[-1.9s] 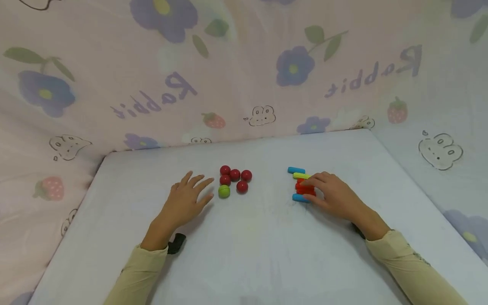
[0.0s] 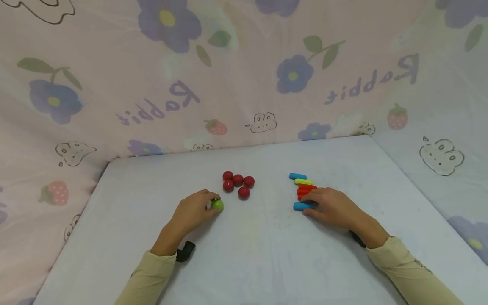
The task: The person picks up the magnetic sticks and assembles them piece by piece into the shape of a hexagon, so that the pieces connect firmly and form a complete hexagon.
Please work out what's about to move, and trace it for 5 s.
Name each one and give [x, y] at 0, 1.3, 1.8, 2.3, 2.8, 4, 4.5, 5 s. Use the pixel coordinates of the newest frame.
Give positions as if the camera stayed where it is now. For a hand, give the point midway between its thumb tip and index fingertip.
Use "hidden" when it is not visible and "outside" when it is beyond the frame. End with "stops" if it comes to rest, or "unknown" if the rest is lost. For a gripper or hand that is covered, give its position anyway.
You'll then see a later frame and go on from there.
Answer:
green magnetic ball: [218, 206] [216, 215] [218, 217] [221, 219] stops
blue magnetic stick: [303, 207] [251, 210] [238, 212] [238, 215] stops
left hand: [220, 207] [218, 218] [221, 219] [223, 221] stops
right hand: [306, 212] [252, 215] [240, 218] [239, 220] [239, 222] [252, 198] [249, 201] [249, 204]

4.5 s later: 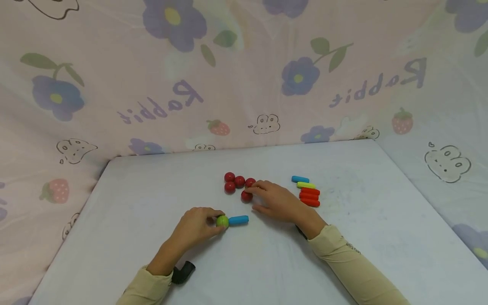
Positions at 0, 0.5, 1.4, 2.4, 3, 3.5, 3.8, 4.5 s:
red magnetic ball: [246, 196] [246, 201] [245, 203] [257, 212] [258, 214] [259, 213] [255, 215] [255, 218]
right hand: [251, 203] [250, 206] [247, 210] [258, 215] [259, 217] [260, 218] [257, 219] [256, 223]

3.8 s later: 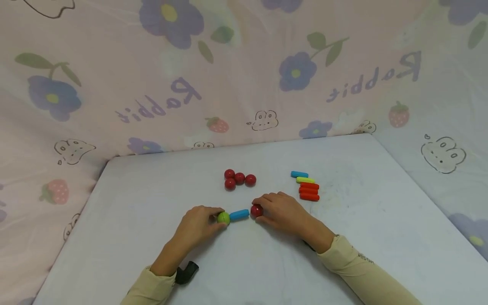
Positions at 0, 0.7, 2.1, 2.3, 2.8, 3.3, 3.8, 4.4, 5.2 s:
red magnetic stick: [310, 197] [310, 197] [309, 197] [309, 198] [310, 200] [310, 201] [308, 197] [298, 198] [278, 205]
right hand: [258, 215] [257, 219] [310, 202] [309, 203] [309, 202] [312, 206] [310, 202] [301, 203] [277, 209]

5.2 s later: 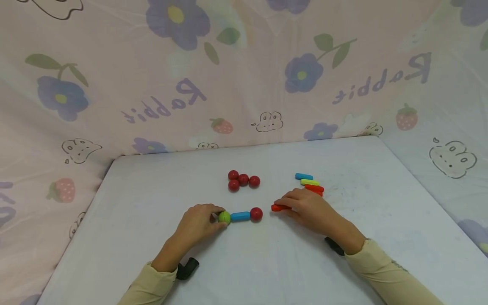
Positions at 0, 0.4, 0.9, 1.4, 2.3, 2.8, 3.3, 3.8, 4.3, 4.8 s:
blue magnetic stick: [240, 216] [240, 217] [241, 217] [241, 218] [237, 220] [234, 225] [230, 223] stops
red magnetic ball: [256, 214] [256, 214] [257, 215] [256, 216] [253, 218] [249, 223] [245, 221] stops
red magnetic stick: [281, 208] [276, 210] [272, 212] [272, 214] [269, 215] [265, 220] [261, 219] [259, 214] stops
left hand: [227, 221] [227, 221] [227, 222] [227, 223] [230, 225] [236, 227] [233, 226] stops
right hand: [281, 212] [275, 215] [272, 218] [273, 218] [273, 219] [269, 225] [270, 207] [262, 186] [260, 189] [257, 192]

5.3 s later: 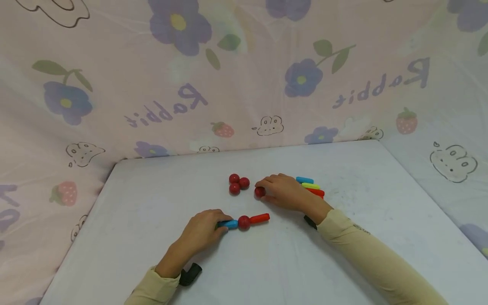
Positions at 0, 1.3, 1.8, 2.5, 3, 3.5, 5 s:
red magnetic ball: [244, 223] [241, 221] [241, 221] [244, 222] [244, 222] [243, 223] [231, 221]
red magnetic stick: [260, 219] [257, 217] [257, 217] [260, 218] [260, 219] [258, 221] [247, 220]
red magnetic ball: [260, 192] [276, 208] [276, 212] [275, 213] [275, 218] [274, 219] [263, 219]
right hand: [262, 195] [278, 212] [278, 216] [277, 218] [277, 221] [276, 223] [310, 199]

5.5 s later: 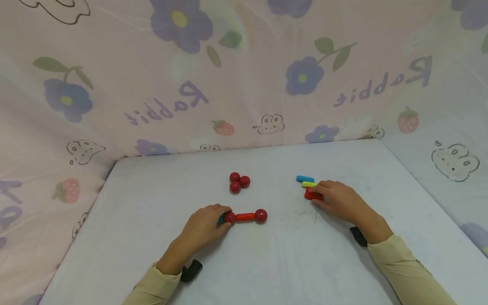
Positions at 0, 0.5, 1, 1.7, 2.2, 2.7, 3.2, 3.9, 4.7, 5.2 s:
green magnetic ball: hidden hidden hidden hidden hidden hidden hidden [188, 223] [182, 227] [179, 226]
blue magnetic stick: [220, 220] [220, 220] [220, 221] [220, 221] [220, 223] [221, 223] [215, 223] [204, 224] [197, 227] [195, 225]
red magnetic ball: [261, 215] [261, 216] [261, 216] [261, 216] [260, 218] [261, 219] [256, 219] [253, 224] [247, 221] [243, 219]
red magnetic stick: [313, 196] [313, 198] [311, 198] [290, 209] [280, 214] [277, 218] [272, 216] [269, 221] [263, 217] [259, 214]
left hand: [232, 221] [233, 220] [233, 222] [233, 221] [232, 223] [232, 224] [228, 225] [255, 226] [251, 225] [248, 224]
right hand: [316, 200] [315, 202] [311, 203] [289, 214] [279, 220] [277, 223] [278, 221] [274, 222] [259, 190] [246, 185]

